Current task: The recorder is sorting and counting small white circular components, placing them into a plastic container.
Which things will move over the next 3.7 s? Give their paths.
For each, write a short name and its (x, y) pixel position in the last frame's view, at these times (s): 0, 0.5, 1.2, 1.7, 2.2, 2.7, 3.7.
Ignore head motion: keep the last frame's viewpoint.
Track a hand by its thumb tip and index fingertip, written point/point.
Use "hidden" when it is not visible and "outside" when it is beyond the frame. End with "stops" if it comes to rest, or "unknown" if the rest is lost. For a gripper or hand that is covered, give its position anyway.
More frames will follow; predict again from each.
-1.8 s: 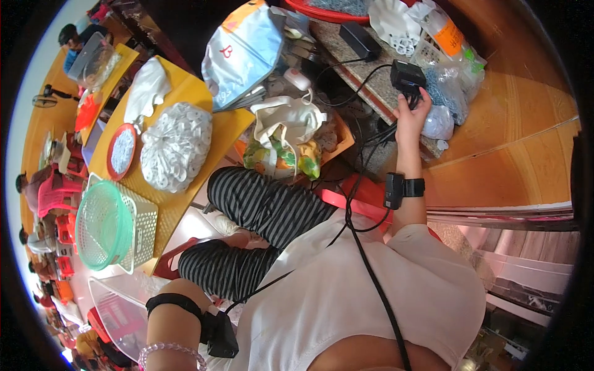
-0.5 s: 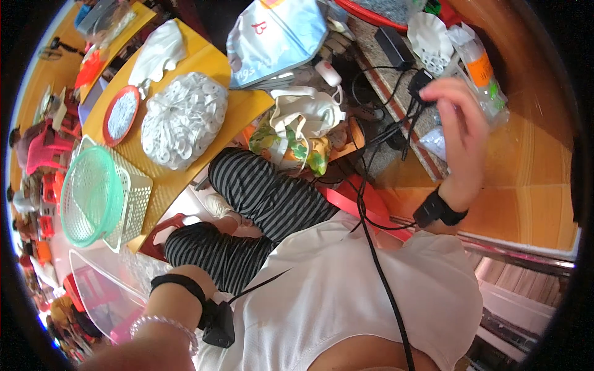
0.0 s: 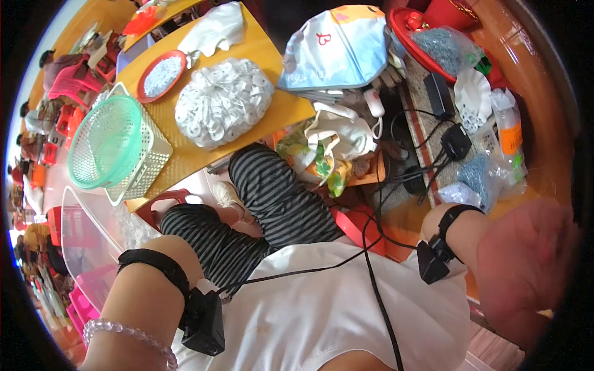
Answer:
right hand: (520, 319)/(522, 306) (540, 289)/(543, 275) (534, 284)/(544, 268) (533, 257)/(537, 241) (565, 217)/(567, 207) (518, 255)/(526, 241) (512, 236)/(517, 229)

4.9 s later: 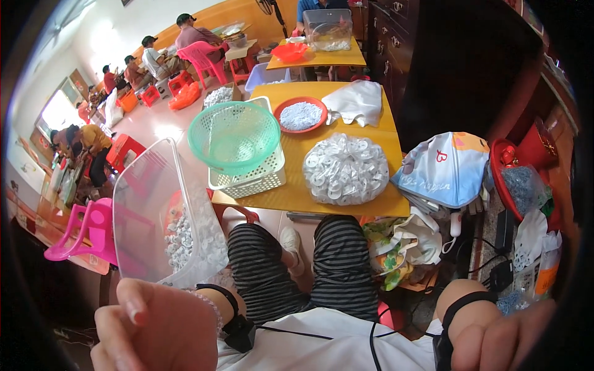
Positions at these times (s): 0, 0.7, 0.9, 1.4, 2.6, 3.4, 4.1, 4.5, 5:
clear plastic bag of white round parts: (345, 169) (345, 169) (345, 169) (345, 169) (357, 171) (356, 174) (360, 178) stops
right hand: (523, 328)/(535, 305) (505, 333)/(512, 311) (500, 327)/(502, 308) (496, 333)/(492, 320) (369, 158)/(369, 147) (378, 140)/(375, 141) (378, 141)/(377, 150) (383, 150)/(383, 149) (385, 166)/(379, 156)

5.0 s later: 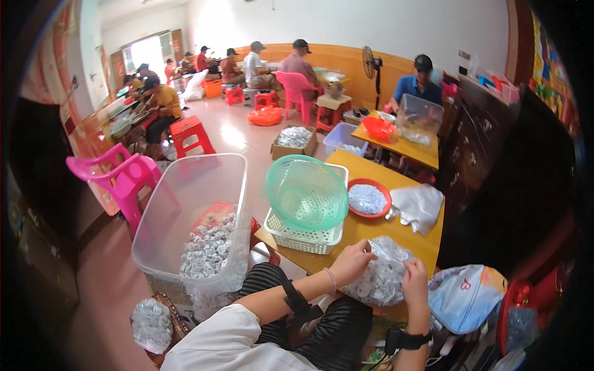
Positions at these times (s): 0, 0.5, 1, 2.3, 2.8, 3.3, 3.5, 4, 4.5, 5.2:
left hand: (366, 262)/(375, 258) (376, 261)/(379, 252) (372, 262)/(372, 258) (373, 264)/(379, 259) (372, 255)/(378, 250) (371, 252)/(376, 247) (371, 252)/(376, 248) (371, 261)/(378, 253) (375, 267)/(377, 262) (370, 257)/(373, 253)
right hand: (407, 270)/(405, 260) (405, 267)/(405, 262) (410, 265)/(408, 261) (400, 270)/(402, 268) (397, 265)/(398, 261) (398, 262)/(399, 259) (398, 261)/(398, 259) (397, 269)/(397, 263) (397, 272)/(400, 271) (404, 272)/(406, 267)

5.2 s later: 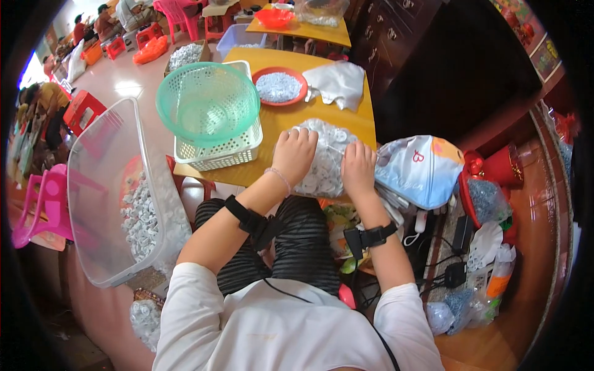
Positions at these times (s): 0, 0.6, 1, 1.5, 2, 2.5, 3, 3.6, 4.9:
clear plastic bag of white round parts: (323, 158) (320, 160) (322, 160) (320, 161) (318, 170) stops
left hand: (305, 149)/(306, 144) (307, 153)/(311, 146) (305, 153)/(307, 148) (313, 157)/(306, 158) (305, 157)/(298, 159) (297, 164)/(295, 162) (323, 171)/(320, 169) (322, 146)/(320, 149) (309, 164)/(307, 160)
right hand: (348, 156)/(348, 151) (348, 159)/(348, 152) (350, 157)/(350, 150) (339, 157)/(342, 157) (345, 165)/(346, 163) (348, 166)/(348, 164) (337, 165)/(338, 165) (338, 150)/(338, 149) (335, 152)/(334, 150)

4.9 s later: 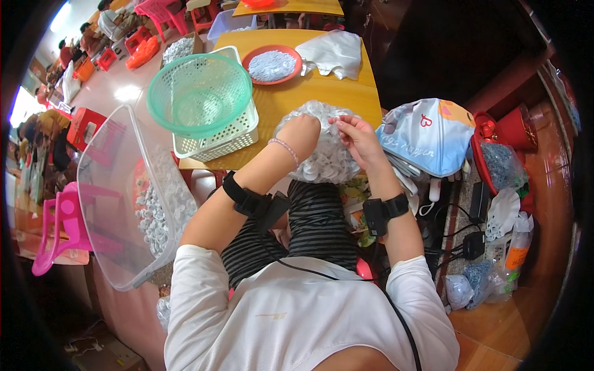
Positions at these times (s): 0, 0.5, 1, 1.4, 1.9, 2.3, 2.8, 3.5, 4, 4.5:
left hand: (313, 138)/(310, 134) (325, 129)/(324, 132) (329, 117)/(326, 119) (335, 121)/(334, 120) (333, 121)/(332, 122) (326, 117)/(327, 118) (324, 123)/(323, 112) (323, 120)/(319, 113) (330, 125)/(332, 115) (326, 127)/(327, 117)
right hand: (338, 122)/(337, 120) (342, 119)/(338, 119) (344, 118)/(342, 117) (342, 116)/(340, 113) (336, 122)/(339, 119) (334, 119)/(336, 118) (326, 124)/(323, 123) (326, 118)/(321, 117) (325, 122)/(317, 117) (329, 121)/(329, 116)

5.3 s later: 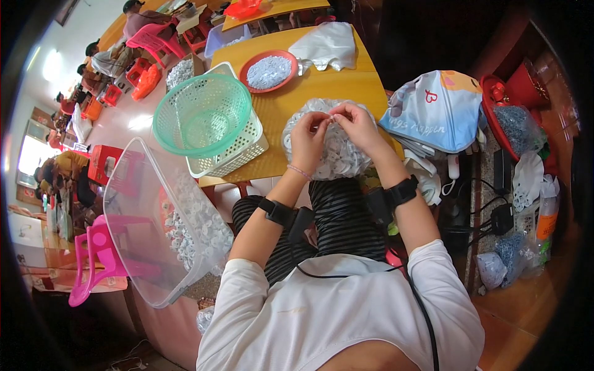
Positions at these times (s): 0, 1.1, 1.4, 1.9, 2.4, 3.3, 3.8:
left hand: (326, 121)/(325, 117) (323, 122)/(322, 115) (316, 127)/(313, 124) (317, 121)/(323, 116) (303, 133)/(309, 126) outside outside
right hand: (332, 116)/(330, 114) (334, 118)/(329, 109) (352, 111)/(350, 106) (363, 121)/(362, 117) (364, 124)/(365, 119) (360, 123)/(360, 119) (359, 117)/(359, 113)

